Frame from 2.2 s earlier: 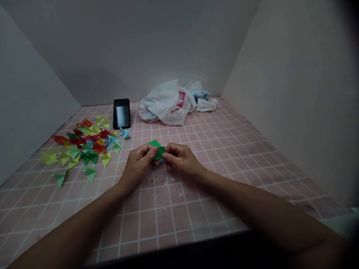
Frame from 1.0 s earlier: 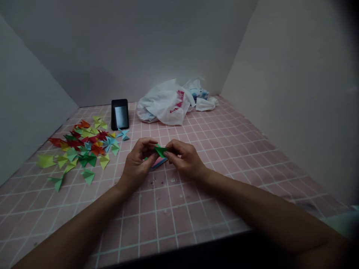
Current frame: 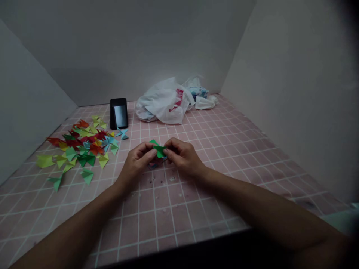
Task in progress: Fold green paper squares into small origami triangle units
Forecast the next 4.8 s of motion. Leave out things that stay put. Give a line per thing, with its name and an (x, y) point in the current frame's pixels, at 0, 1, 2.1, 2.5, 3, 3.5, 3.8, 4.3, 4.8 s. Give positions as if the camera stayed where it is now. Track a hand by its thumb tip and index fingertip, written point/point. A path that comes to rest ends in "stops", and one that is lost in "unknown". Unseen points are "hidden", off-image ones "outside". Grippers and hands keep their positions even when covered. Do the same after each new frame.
left hand: (159, 150)/(159, 150) (158, 153)/(156, 150) (159, 152)/(157, 153) (160, 155)/(159, 156) (158, 149)/(154, 149) (157, 149)/(154, 147) (158, 150)/(154, 149) (161, 152)/(157, 151) (166, 155)/(159, 153)

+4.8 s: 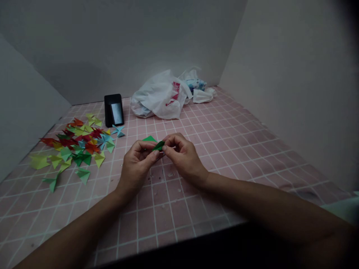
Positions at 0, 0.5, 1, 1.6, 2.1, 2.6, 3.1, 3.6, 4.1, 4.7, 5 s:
left hand: (162, 151)/(155, 149) (161, 151)/(154, 150) (162, 152)/(155, 150) (156, 148)/(148, 144) (159, 151)/(151, 146) (160, 152)/(152, 147) (159, 148)/(150, 143) (155, 146)/(147, 141) (159, 149)/(153, 146) (156, 147)/(151, 144) (158, 148)/(154, 143)

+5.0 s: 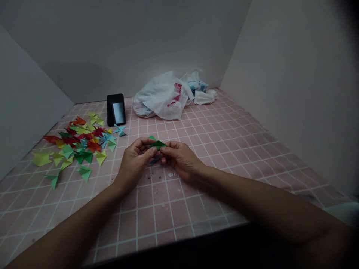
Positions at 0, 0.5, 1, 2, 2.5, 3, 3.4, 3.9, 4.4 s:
folded green origami paper: (156, 143) (156, 146) (157, 146) (157, 149) (156, 149) (157, 149) (155, 149) (155, 148) (158, 152)
left hand: (160, 148)/(155, 142) (160, 150)/(160, 149) (160, 149)/(157, 150) (158, 151)/(156, 147) (158, 150)/(154, 146) (157, 150)/(153, 145) (153, 150)/(152, 146) (156, 148)/(151, 145) (160, 152)/(155, 146)

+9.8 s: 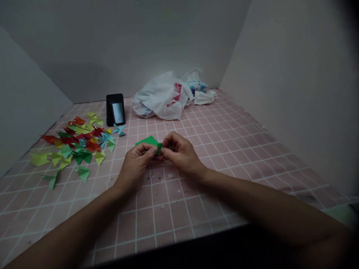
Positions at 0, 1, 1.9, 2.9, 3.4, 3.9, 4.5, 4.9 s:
right hand: (161, 150)/(165, 148) (160, 148)/(162, 141) (158, 149)/(163, 151) (156, 152)/(157, 149) (159, 147)/(164, 150) (157, 147)/(162, 150) (160, 146)/(165, 151) (160, 146)/(164, 153)

